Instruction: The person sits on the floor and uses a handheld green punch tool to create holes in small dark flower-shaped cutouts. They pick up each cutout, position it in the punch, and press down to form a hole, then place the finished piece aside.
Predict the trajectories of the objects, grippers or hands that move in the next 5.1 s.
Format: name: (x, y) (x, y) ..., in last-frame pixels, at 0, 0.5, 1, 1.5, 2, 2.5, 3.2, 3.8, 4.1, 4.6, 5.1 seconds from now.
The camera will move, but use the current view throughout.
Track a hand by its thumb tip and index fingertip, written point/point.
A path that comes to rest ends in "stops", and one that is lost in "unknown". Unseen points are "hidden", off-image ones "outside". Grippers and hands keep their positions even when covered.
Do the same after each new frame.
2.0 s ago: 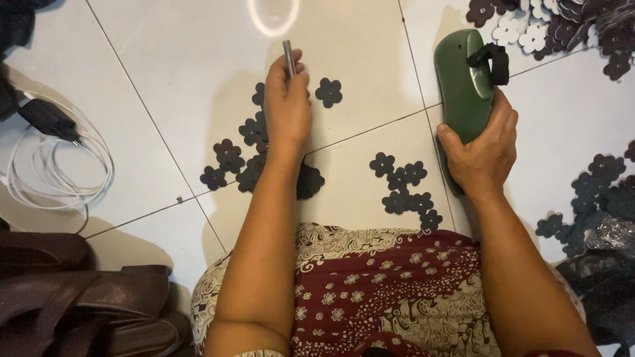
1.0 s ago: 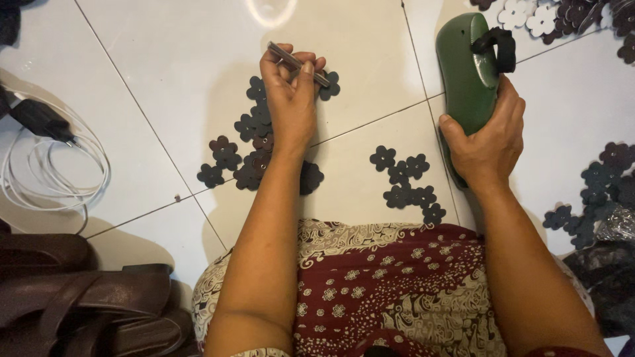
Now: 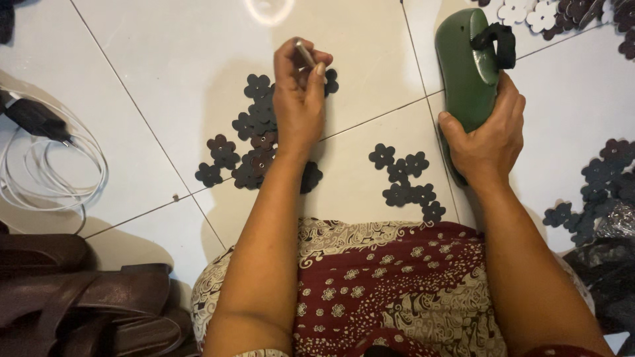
green plastic shoe last with black strap: (467, 79) (466, 79) (438, 113) (389, 107) (481, 78) (479, 75) (477, 74) (476, 72) (477, 71) (475, 72) (441, 80)
metal punch rod: (308, 57) (333, 69) (337, 68) (323, 64) (310, 60) (317, 69) (298, 59) (299, 61) (301, 60) (327, 71) (337, 79)
left hand: (321, 66)/(310, 45) (333, 79)/(334, 63) (335, 79)/(337, 62) (336, 80)/(337, 61) (318, 74)/(309, 58) (333, 80)/(316, 78) (307, 63)/(306, 43) (309, 62)/(299, 46) (311, 63)/(301, 45) (330, 83)/(329, 66) (335, 84)/(336, 70)
right hand: (445, 116)/(501, 77) (439, 116)/(492, 74) (396, 184)/(428, 125) (387, 167)/(428, 111) (459, 115)/(512, 68) (453, 111)/(508, 72) (452, 113)/(507, 74) (453, 117)/(507, 75) (454, 117)/(508, 75) (453, 116)/(507, 74) (429, 133)/(478, 79)

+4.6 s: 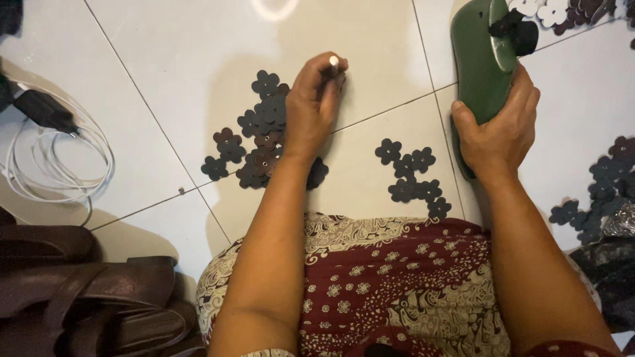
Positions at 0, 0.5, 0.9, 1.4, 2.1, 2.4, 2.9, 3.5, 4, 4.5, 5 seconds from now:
green plastic shoe last with black strap: (483, 67) (450, 76) (396, 102) (455, 69) (482, 68) (477, 70) (475, 70) (470, 72) (467, 74) stops
metal punch rod: (333, 65) (344, 74) (327, 65) (306, 55) (325, 69) (388, 105) (254, 69) (349, 86) (312, 71) (316, 79) (317, 78)
dark flower cutout: (333, 80) (333, 80) (333, 80) (333, 80) (333, 86) (401, 129) (407, 147) stops
dark flower cutout: (265, 82) (265, 82) (265, 82) (265, 82) (265, 82) (265, 82) (258, 87) (363, 106) (353, 100) stops
left hand: (337, 78)/(336, 60) (342, 79)/(344, 64) (343, 81)/(343, 61) (317, 58)/(317, 46) (339, 82)/(323, 76) (409, 130)/(397, 119) (276, 89)/(250, 75) (373, 102)/(356, 92) (324, 74)/(312, 48) (331, 81)/(317, 65) (332, 78)/(318, 58)
right hand: (460, 112)/(516, 70) (436, 129)/(488, 74) (392, 164)/(438, 95) (434, 132)/(484, 76) (466, 112)/(512, 74) (461, 112)/(511, 74) (460, 114)/(507, 79) (458, 115)/(506, 79) stops

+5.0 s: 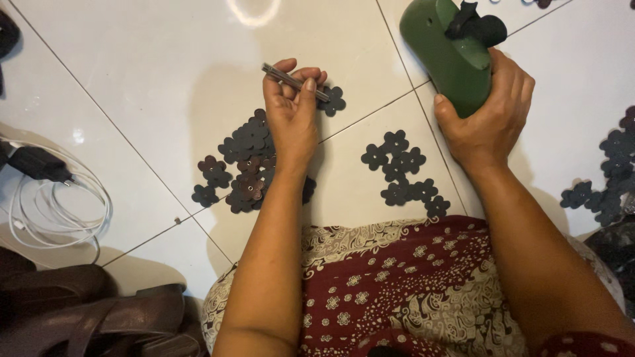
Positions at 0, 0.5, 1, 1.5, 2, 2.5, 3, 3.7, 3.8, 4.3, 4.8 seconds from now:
green plastic shoe last with black strap: (449, 57) (448, 56) (448, 57) (450, 57) (451, 56) (450, 57) (450, 50) (380, 115) (397, 109) (451, 58) (442, 62)
metal punch rod: (296, 83) (298, 83) (299, 84) (303, 85) (304, 84) (313, 87) (342, 101) (317, 88) (314, 86) (297, 77) (315, 75)
left hand: (311, 81)/(294, 63) (315, 83)/(299, 65) (316, 85)/(301, 66) (321, 86)/(307, 68) (322, 86)/(309, 67) (332, 91)/(324, 75) (340, 105)/(346, 94) (340, 108)/(343, 83) (341, 103)/(344, 82) (316, 80)/(314, 66) (334, 97)/(318, 81)
right hand: (446, 103)/(490, 59) (444, 103)/(486, 61) (446, 103)/(487, 59) (446, 103)/(488, 59) (448, 102)/(489, 60) (448, 104)/(488, 61) (438, 101)/(487, 54) (396, 164)/(425, 95) (390, 163)/(442, 90) (424, 124)/(466, 73) (431, 115)/(474, 64)

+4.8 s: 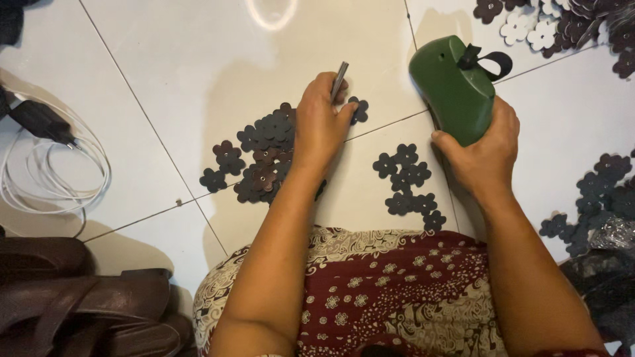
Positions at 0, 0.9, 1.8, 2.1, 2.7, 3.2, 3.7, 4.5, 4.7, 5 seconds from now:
green plastic shoe last with black strap: (453, 90) (446, 90) (442, 92) (441, 91) (440, 90) (439, 91) (474, 122) (479, 80) (481, 81) (484, 78)
metal punch rod: (338, 82) (360, 95) (351, 91) (355, 92) (383, 116) (357, 104) (366, 107) (312, 72) (352, 89) (399, 134)
dark flower cutout: (355, 109) (371, 117) (369, 119) (369, 119) (365, 115) (362, 113) (361, 111) (360, 109) (362, 109) (374, 130)
left hand: (353, 105)/(340, 88) (365, 101)/(356, 101) (362, 99)/(355, 80) (365, 101)/(358, 81) (375, 120)/(382, 107) (357, 110)/(363, 99) (361, 111)/(369, 99) (330, 84)/(332, 74) (365, 104)/(349, 94) (402, 158)/(392, 136)
right hand: (437, 136)/(482, 96) (433, 129)/(478, 95) (434, 132)/(476, 97) (433, 131)/(476, 96) (433, 131)/(475, 95) (434, 131)/(473, 96) (415, 172)/(476, 117) (458, 129)/(505, 93) (462, 128)/(509, 94) (466, 126)/(509, 92)

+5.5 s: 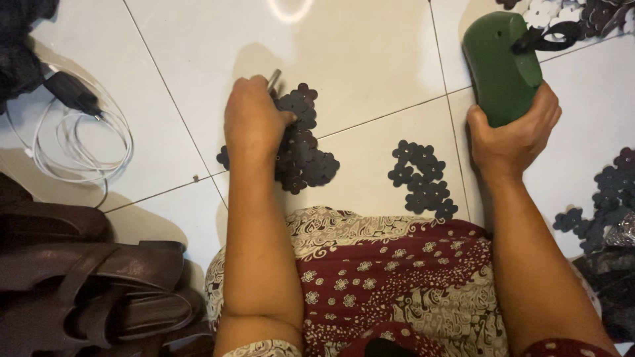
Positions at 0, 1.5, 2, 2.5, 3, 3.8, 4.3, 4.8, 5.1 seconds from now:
metal punch rod: (273, 81) (314, 91) (306, 85) (286, 92) (353, 71) (335, 69) (354, 85) (340, 77) (343, 76)
dark flower cutout: hidden hidden hidden hidden (366, 96) (354, 87) stops
left hand: (292, 117)/(268, 96) (309, 122)/(306, 98) (300, 111)/(296, 96) (289, 121)/(278, 109) (374, 89)/(362, 77) (344, 75)/(343, 63) (356, 94)/(353, 83) (349, 88)/(345, 81) (353, 92)/(343, 80)

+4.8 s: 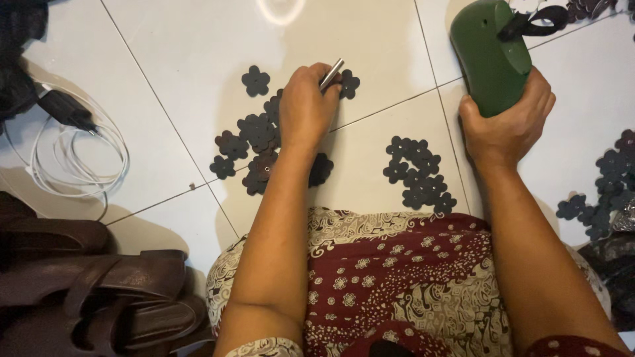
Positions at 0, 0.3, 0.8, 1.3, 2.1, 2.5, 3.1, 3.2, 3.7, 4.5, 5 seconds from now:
metal punch rod: (330, 75) (334, 74) (341, 88) (344, 88) (334, 66) (320, 65) (316, 68) (310, 63) (318, 60) (312, 60) (318, 59)
dark flower cutout: (346, 84) (347, 84) (361, 87) (361, 91) (355, 65) (339, 65) (341, 84) stops
left hand: (340, 86)/(336, 79) (344, 90)/(335, 78) (348, 97)/(349, 88) (357, 95)/(357, 86) (353, 69)/(347, 71) (340, 71)/(332, 67) (334, 73)/(324, 74) (330, 69)/(319, 67) (327, 63)/(319, 41) (319, 60)/(313, 40) (326, 62)/(319, 40)

